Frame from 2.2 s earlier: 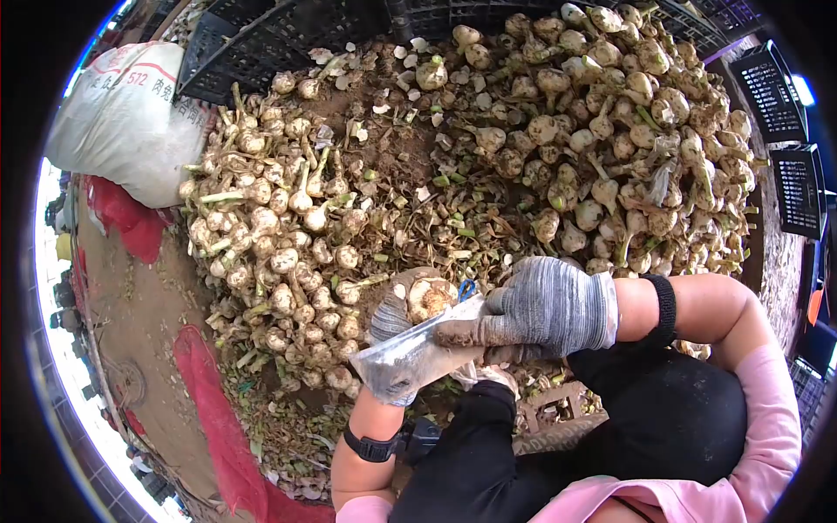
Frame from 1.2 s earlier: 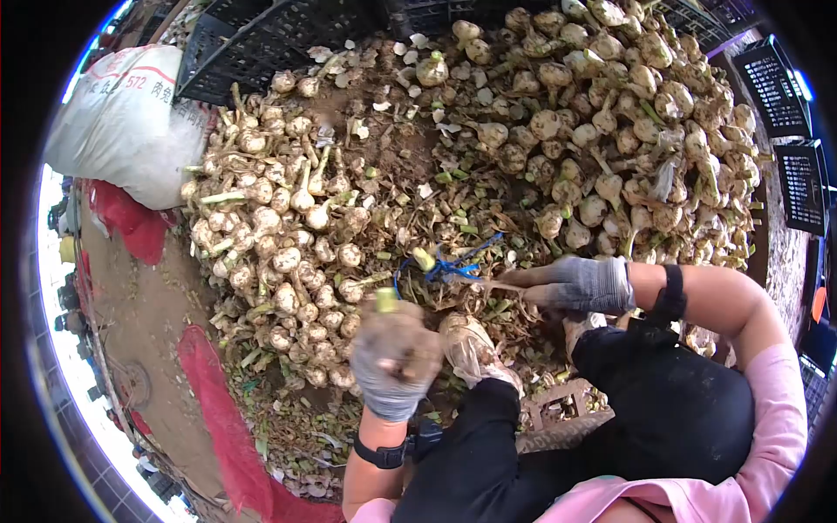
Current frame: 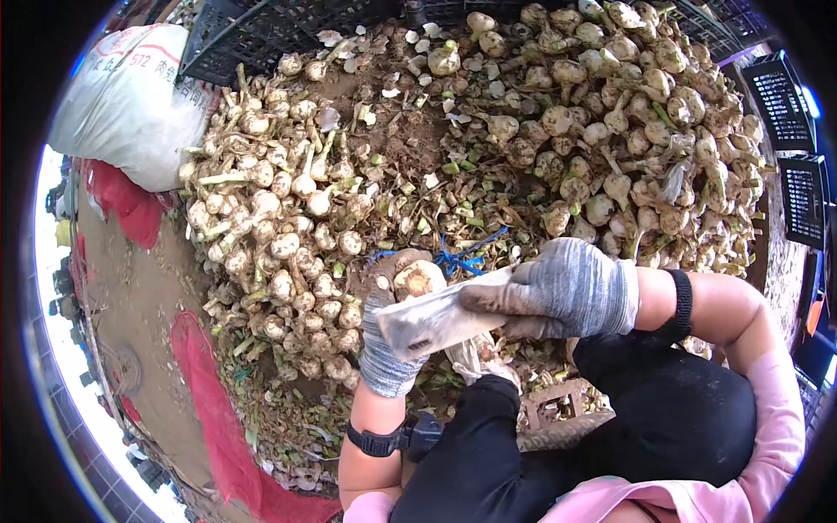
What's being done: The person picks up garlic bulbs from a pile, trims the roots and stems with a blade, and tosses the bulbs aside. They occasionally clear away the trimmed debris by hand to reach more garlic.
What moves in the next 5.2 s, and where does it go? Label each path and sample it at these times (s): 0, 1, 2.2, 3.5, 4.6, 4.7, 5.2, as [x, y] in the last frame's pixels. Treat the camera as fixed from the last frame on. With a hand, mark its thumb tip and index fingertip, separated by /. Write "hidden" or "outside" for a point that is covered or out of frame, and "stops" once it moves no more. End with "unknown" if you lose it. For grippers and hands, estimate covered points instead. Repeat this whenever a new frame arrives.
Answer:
wide metal blade: [434, 318] [488, 270] [424, 323] [525, 249] [415, 323] [410, 334] [510, 190]
garlic bulb: [418, 281] [432, 351] hidden hidden hidden hidden hidden
garlic bulb: [351, 242] [351, 242] [431, 276] [380, 278] hidden hidden hidden
garlic bulb: [326, 237] [326, 237] [326, 237] [326, 237] [428, 278] [432, 278] [440, 299]
left hand: [451, 309]/[440, 266] [401, 306]/[396, 309] [488, 316]/[474, 266] [400, 276]/[389, 256] [473, 326]/[461, 260] [491, 329]/[458, 261] [486, 330]/[432, 271]
right hand: [514, 334]/[468, 292] [537, 288]/[513, 265] [506, 333]/[457, 290] [555, 271]/[541, 255] [500, 335]/[451, 293] [496, 345]/[440, 308] [558, 229]/[543, 189]

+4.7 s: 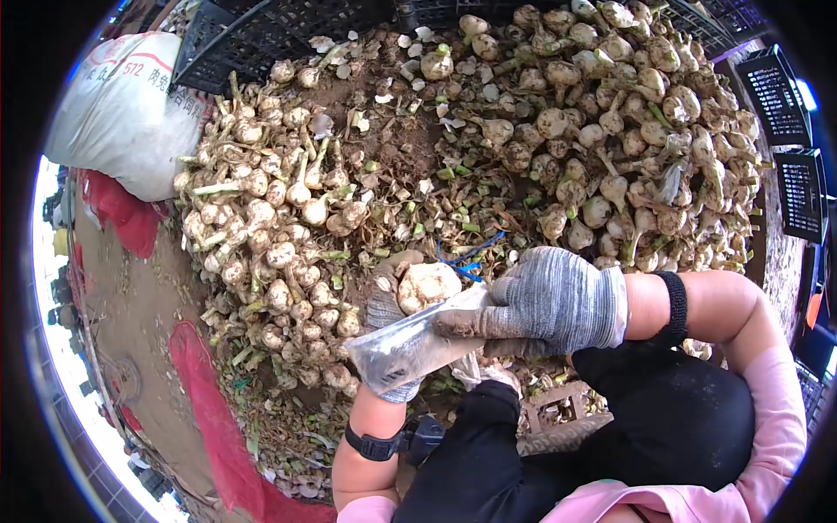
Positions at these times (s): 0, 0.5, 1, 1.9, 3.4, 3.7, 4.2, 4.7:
wide metal blade: [408, 345] [506, 195] [524, 227] [462, 268] [501, 247] [430, 261] [456, 254] [479, 247]
garlic bulb: [429, 288] [437, 308] [393, 338] hidden hidden hidden hidden hidden
garlic bulb: [353, 213] [353, 213] [353, 213] [379, 258] [382, 320] [425, 327] [519, 135] hidden
garlic bulb: hidden hidden hidden hidden [363, 247] [363, 247] [363, 247] [372, 268]
left hand: [489, 337]/[455, 269] [484, 338]/[429, 280] [439, 333]/[421, 336] [411, 265]/[380, 233] [334, 294]/[358, 310] [352, 288]/[389, 319] [479, 247]/[459, 193] [360, 248]/[365, 246]
right hand: [495, 353]/[437, 318] [555, 234]/[539, 193] [565, 251]/[546, 222] [528, 296]/[499, 252] [551, 277]/[522, 250] [503, 283]/[483, 261] [518, 275]/[507, 261] [525, 274]/[507, 245]

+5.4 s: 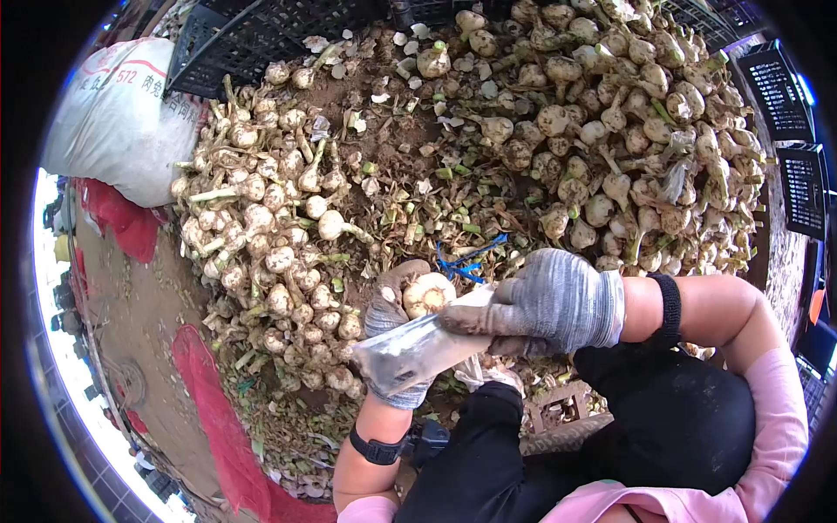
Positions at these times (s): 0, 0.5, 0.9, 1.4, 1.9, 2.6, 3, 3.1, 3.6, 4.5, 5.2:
wide metal blade: [413, 348] [484, 226] [514, 253] [484, 255] [412, 321] [505, 211] [481, 260] [521, 257] [496, 254] [406, 334] [443, 278]
garlic bulb: [428, 295] [433, 318] [365, 332] hidden hidden hidden hidden hidden hidden hidden hidden
garlic bulb: [331, 224] [331, 224] [331, 224] [330, 222] [398, 278] [429, 317] [422, 351] [372, 340] hidden hidden hidden
garlic bulb: [315, 207] [315, 207] [315, 207] [315, 207] [315, 207] [315, 207] [315, 207] [315, 207] [323, 214] [409, 287] [445, 354]
left hand: [499, 336]/[467, 279] [469, 323]/[444, 307] [385, 308]/[374, 304] [351, 224]/[317, 230] [424, 294]/[419, 257] [470, 339]/[423, 284] [450, 360]/[446, 357] [386, 317]/[384, 318] [340, 199]/[310, 219] [440, 298]/[426, 260] [479, 352]/[460, 335]
right hand: [502, 357]/[447, 312] [546, 267]/[518, 222] [547, 278]/[532, 259] [524, 279]/[508, 255] [500, 330]/[450, 283] [556, 245]/[534, 200] [545, 282]/[519, 256] [552, 275]/[536, 256] [532, 273]/[517, 255] [493, 341]/[438, 297] [531, 304]/[489, 266]

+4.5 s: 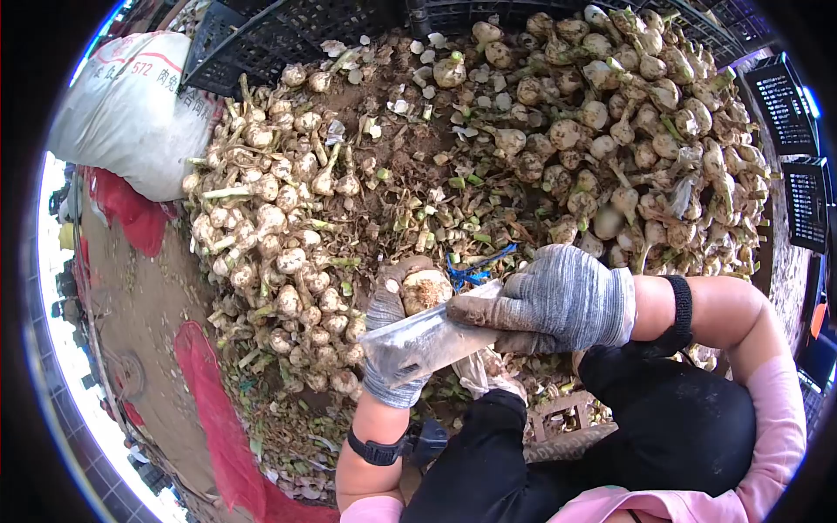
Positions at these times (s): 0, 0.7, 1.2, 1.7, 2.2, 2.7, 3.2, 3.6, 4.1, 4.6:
wide metal blade: [421, 337] [459, 284] [513, 290] [501, 290] [432, 352] [396, 408] [466, 256] [438, 329] [456, 306] [469, 288]
garlic bulb: [425, 292] [458, 358] [498, 165] hidden hidden hidden hidden hidden hidden hidden
garlic bulb: hidden hidden hidden hidden [377, 358] [403, 352] [410, 387] [436, 397] [606, 235] hidden
left hand: [455, 304]/[442, 267] [489, 358]/[472, 341] [406, 295]/[367, 232] [389, 411]/[377, 409] [384, 373]/[363, 339] [470, 390]/[412, 327] [463, 402]/[408, 353] [472, 414]/[458, 382] [430, 329]/[392, 261] [319, 285]/[320, 281]
right hand: [505, 347]/[454, 303] [543, 312]/[503, 275] [539, 308]/[526, 284] [528, 316]/[526, 286] [497, 367]/[466, 327] [479, 405]/[419, 378] [528, 282]/[497, 243] [519, 360]/[479, 316] [523, 317]/[509, 291] [518, 318]/[499, 283]

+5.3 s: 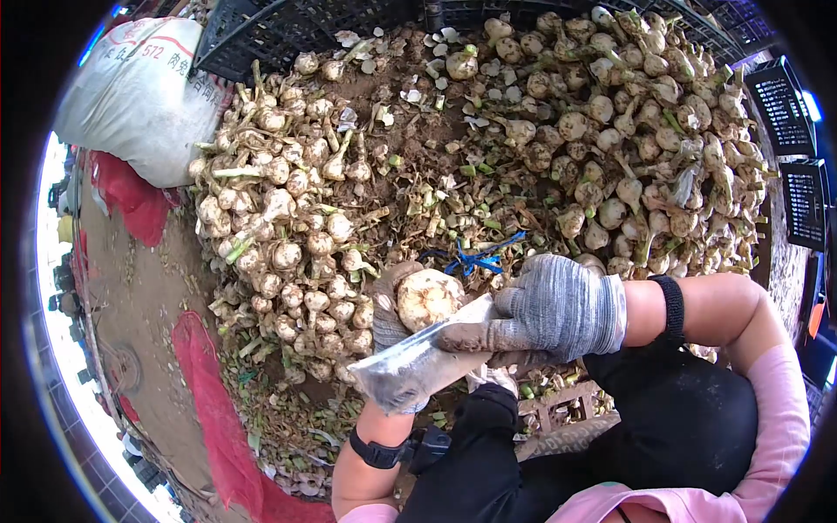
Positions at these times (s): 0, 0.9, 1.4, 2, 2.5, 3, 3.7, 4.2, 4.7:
wide metal blade: [413, 361] [466, 299] [487, 272] [414, 356] [456, 290] [453, 314] [501, 261] [417, 329] [516, 191]
garlic bulb: [429, 299] [405, 314] hidden hidden hidden hidden hidden hidden hidden
garlic bulb: hidden hidden [319, 298] [424, 304] [443, 306] [473, 361] hidden hidden hidden
garlic bulb: hidden hidden hidden hidden hidden hidden [319, 241] [414, 282] [447, 324]
left hand: [494, 351]/[438, 271] [409, 283]/[398, 271] [347, 303]/[311, 288] [476, 335]/[479, 284] [493, 340]/[487, 311] [490, 365]/[473, 342] [337, 247]/[308, 238] [465, 323]/[453, 269] [483, 338]/[452, 294]
right hand: [500, 352]/[442, 328] [552, 284]/[538, 268] [536, 294]/[517, 270] [502, 367]/[445, 321] [527, 293]/[487, 265] [539, 326]/[500, 291] [548, 282]/[532, 260] [503, 342]/[450, 296] [558, 230]/[539, 191]

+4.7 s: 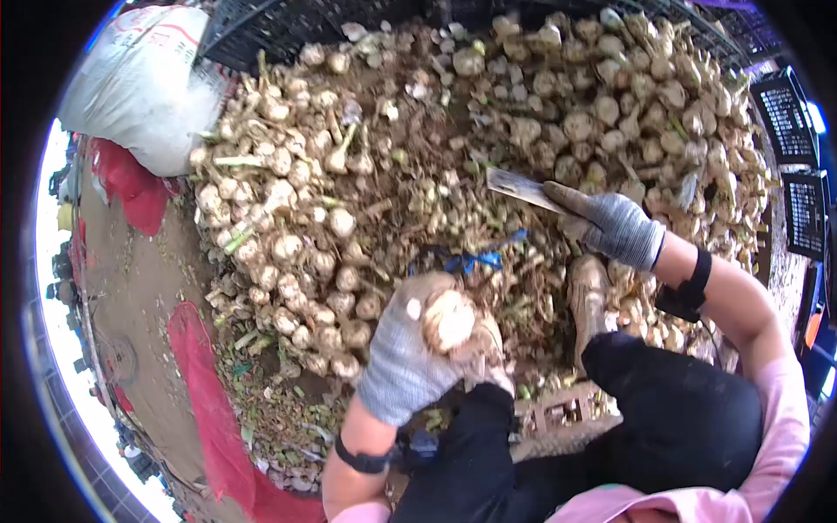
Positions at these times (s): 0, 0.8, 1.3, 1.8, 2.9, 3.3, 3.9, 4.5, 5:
wide metal blade: [521, 188] [503, 266] [493, 254] [465, 281] [484, 264] [536, 233] [495, 262] [424, 335] [523, 190]
garlic bulb: [447, 320] [643, 109] [603, 76] hidden hidden hidden hidden hidden hidden
garlic bulb: [341, 222] [341, 222] [392, 226] [415, 262] [462, 342] [405, 313] hidden hidden hidden
garlic bulb: hidden hidden hidden [349, 276] [349, 276] [349, 276] [362, 268] [440, 285] [448, 316]
left hand: [485, 335]/[455, 289] [449, 238]/[388, 189] [394, 213]/[378, 207] [384, 248]/[413, 237] [492, 353]/[480, 317] [421, 280]/[413, 267] [387, 273]/[362, 255] [491, 326]/[472, 270] [500, 326]/[463, 283]
right hand: [562, 228]/[543, 190] [545, 290]/[524, 265] [539, 278]/[519, 256] [529, 306]/[495, 260] [554, 285]/[520, 257] [569, 254]/[555, 236] [542, 281]/[525, 261] [507, 351]/[457, 296] [554, 240]/[539, 202]

